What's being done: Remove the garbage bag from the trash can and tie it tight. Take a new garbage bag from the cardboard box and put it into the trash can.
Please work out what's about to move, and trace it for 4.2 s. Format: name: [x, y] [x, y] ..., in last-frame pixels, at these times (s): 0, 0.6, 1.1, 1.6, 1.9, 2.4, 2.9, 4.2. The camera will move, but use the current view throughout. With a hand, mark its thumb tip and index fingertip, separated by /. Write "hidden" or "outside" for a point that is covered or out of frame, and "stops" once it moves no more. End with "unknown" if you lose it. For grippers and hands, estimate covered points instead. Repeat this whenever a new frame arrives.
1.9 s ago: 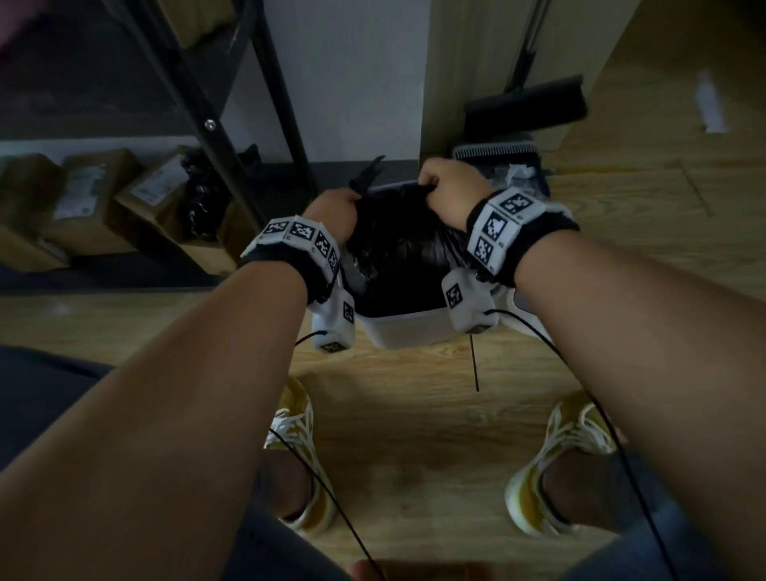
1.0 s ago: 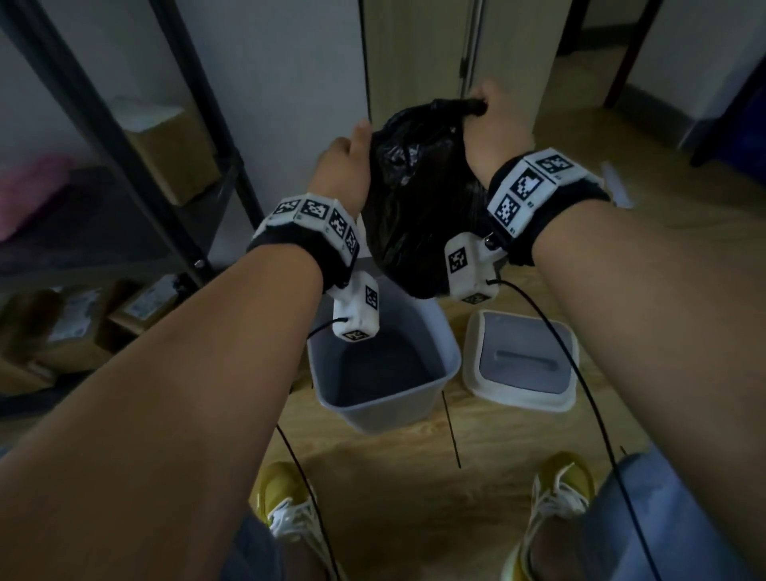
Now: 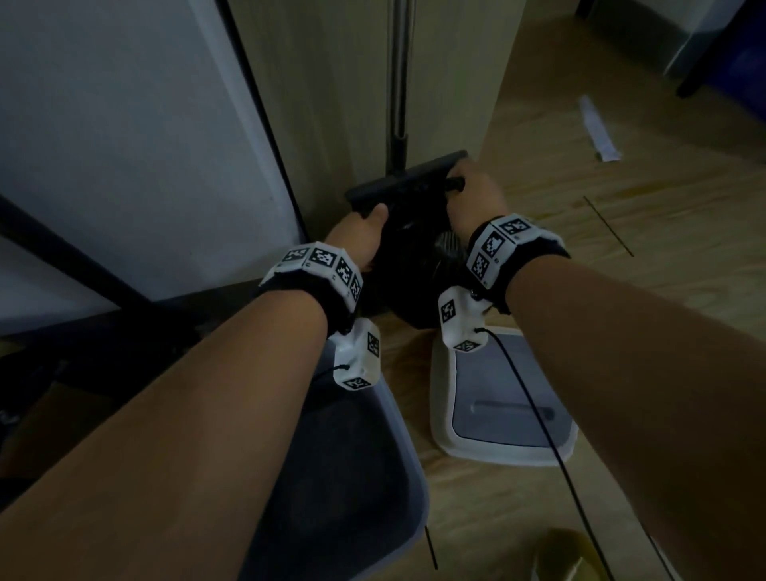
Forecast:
full black garbage bag: [415, 258] [421, 260] [420, 257] [418, 254] [424, 231] stops
left hand: [387, 198]/[377, 232] [380, 246]/[368, 228] [395, 250]/[373, 213] [356, 258]/[342, 224] [309, 309]/[303, 275] [156, 499]/[161, 427] outside outside
right hand: [460, 189]/[451, 182] [457, 245]/[477, 244] [441, 263]/[446, 269] [414, 260]/[429, 249] [384, 287]/[404, 262] [280, 448]/[292, 364] [102, 572]/[105, 485] outside/[0, 486]

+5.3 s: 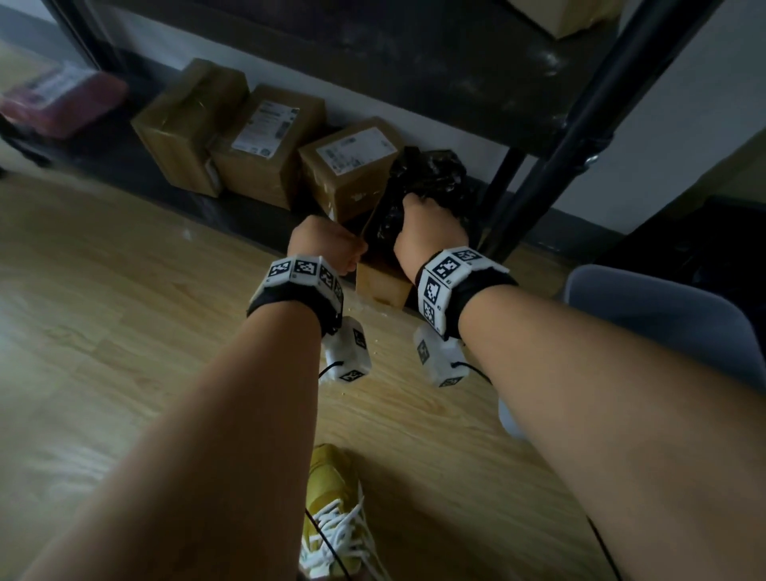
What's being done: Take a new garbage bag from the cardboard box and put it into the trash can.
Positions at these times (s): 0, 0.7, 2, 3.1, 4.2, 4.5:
empty crumpled black garbage bag: [419, 192] [406, 193] [765, 302] [743, 344] [754, 388] [720, 370]
left hand: [364, 241]/[360, 254] [376, 258]/[343, 200] [732, 289]/[744, 279] outside [651, 381]/[648, 359] [710, 268]/[694, 260]
right hand: [411, 226]/[410, 203] [451, 225]/[424, 206] outside outside outside outside

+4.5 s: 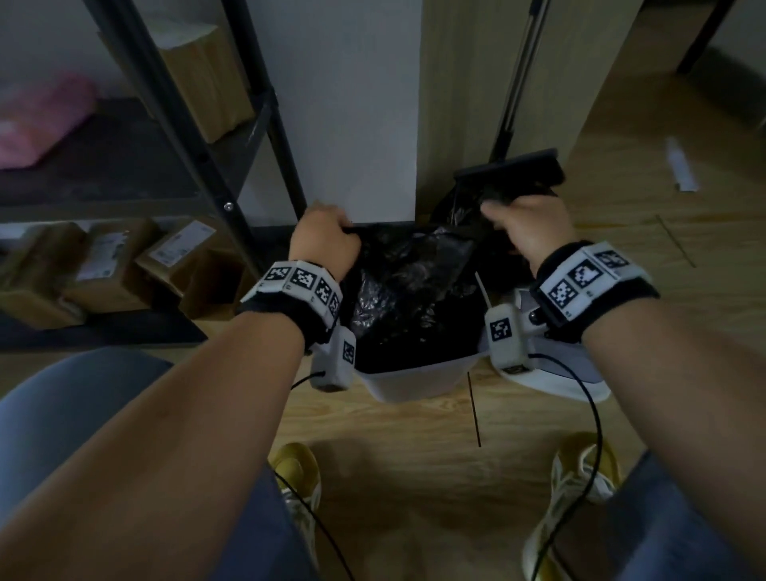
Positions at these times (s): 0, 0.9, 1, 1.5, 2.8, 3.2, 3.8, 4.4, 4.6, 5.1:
empty crumpled black garbage bag: [416, 287] [408, 345] [410, 341] [405, 315] [396, 300] [400, 301] [395, 303] [395, 299] [390, 303] [396, 315]
left hand: [349, 233]/[350, 231] [370, 383]/[382, 380] [380, 360]/[378, 360] [376, 307]/[372, 258] [322, 249]/[312, 248] [323, 266]/[312, 270] [320, 308]/[310, 300] [328, 340]/[333, 340] [320, 349]/[320, 353] [327, 348]/[326, 352]
right hand: [481, 204]/[497, 231] [440, 314]/[442, 285] [444, 305]/[444, 293] [437, 244]/[425, 240] [457, 233]/[458, 225] [444, 238]/[453, 244] [420, 258]/[418, 250] [388, 339]/[376, 340] [390, 359]/[367, 361] [421, 373]/[417, 387]

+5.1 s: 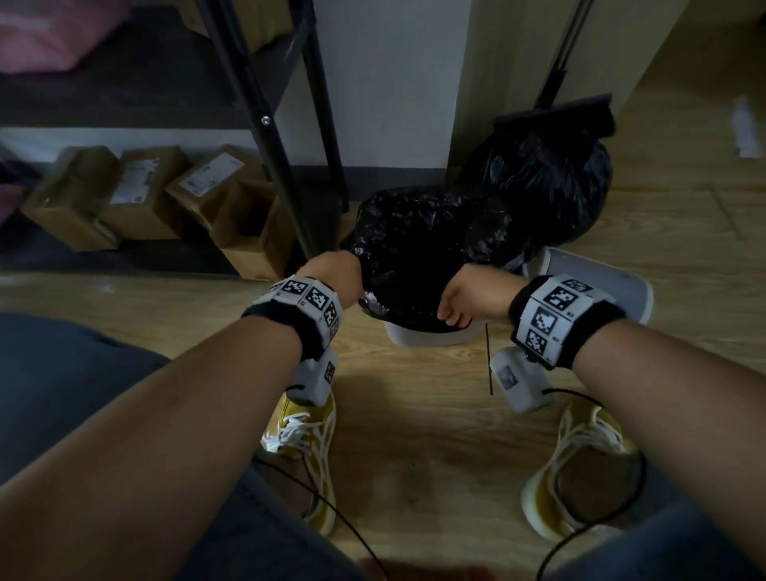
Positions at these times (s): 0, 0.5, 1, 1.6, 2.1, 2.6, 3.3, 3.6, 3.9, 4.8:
empty crumpled black garbage bag: [425, 252] [435, 244] [442, 240] [442, 244] [437, 246] [428, 247] [429, 243] [427, 245] [430, 251] [439, 251]
left hand: [353, 280]/[351, 285] [438, 266]/[441, 269] [479, 281]/[483, 281] [456, 280]/[454, 284] [348, 267]/[361, 242] [363, 288]/[374, 295] [346, 250]/[354, 248] [353, 283]/[344, 284] [345, 313]/[339, 317] [390, 272]/[380, 283]
right hand: [445, 310]/[440, 324] [528, 249]/[540, 275] [540, 281]/[545, 286] [533, 301]/[540, 291] [433, 303]/[434, 291] [417, 290]/[407, 288] [449, 271]/[434, 271] [414, 264]/[423, 275] [415, 293]/[420, 303] [515, 267]/[524, 239]

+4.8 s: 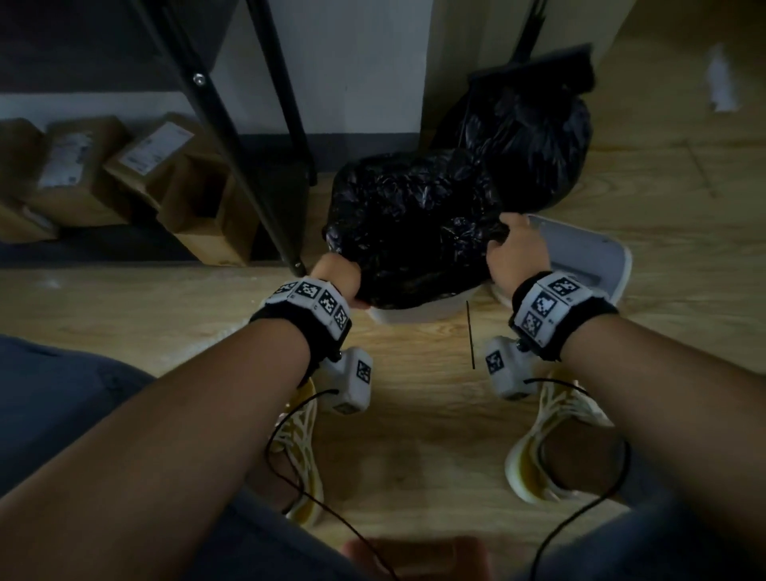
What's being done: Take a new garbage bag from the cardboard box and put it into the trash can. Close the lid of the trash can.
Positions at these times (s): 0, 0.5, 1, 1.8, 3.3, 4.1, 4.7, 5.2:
empty crumpled black garbage bag: [414, 225] [403, 202] [408, 191] [404, 254] stops
grey and white swing lid: [577, 258] [577, 258] [577, 258] [574, 266] [592, 244] [514, 145] [412, 163] [408, 176]
left hand: [363, 252]/[353, 263] [343, 237]/[313, 227] [375, 233]/[343, 208] [554, 237]/[546, 205] [553, 229]/[536, 228] [440, 152]/[423, 139] [340, 167]/[329, 167] [338, 196]/[326, 191]
right hand: [495, 239]/[503, 209] [468, 236]/[468, 241] [477, 228]/[478, 225] [632, 275]/[648, 260] [670, 276]/[666, 273] [601, 181]/[603, 185] [485, 177]/[491, 179] [482, 189]/[485, 181]

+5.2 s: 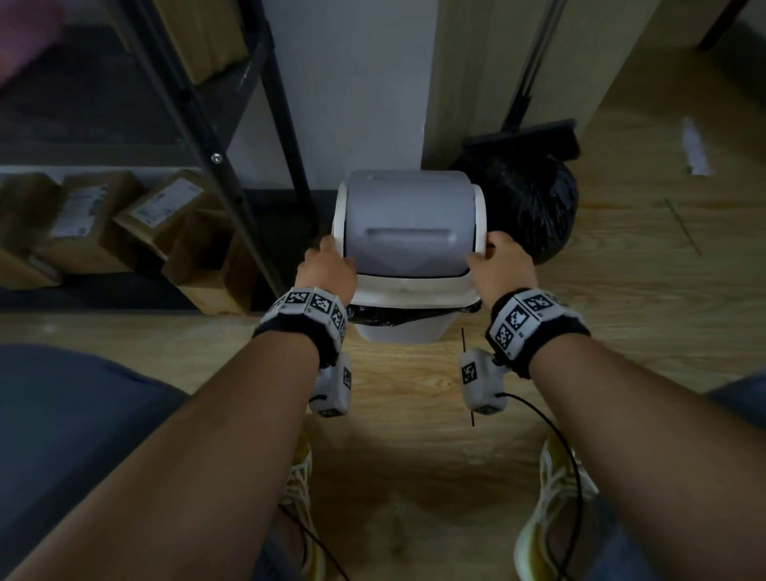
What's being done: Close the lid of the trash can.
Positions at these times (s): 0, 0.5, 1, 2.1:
empty crumpled black garbage bag: [401, 315] [401, 315] [401, 315] [373, 268]
grey and white swing lid: [408, 236] [410, 238] [410, 239] [377, 195]
grey plastic trash can: [405, 326] [405, 326] [405, 326] [381, 283]
left hand: [341, 257]/[330, 251] [351, 258]/[335, 268] [375, 267]/[367, 231] [326, 225]/[323, 210]
right hand: [479, 253]/[482, 244] [473, 252]/[479, 239] [464, 266]/[485, 242] [420, 212]/[435, 217]

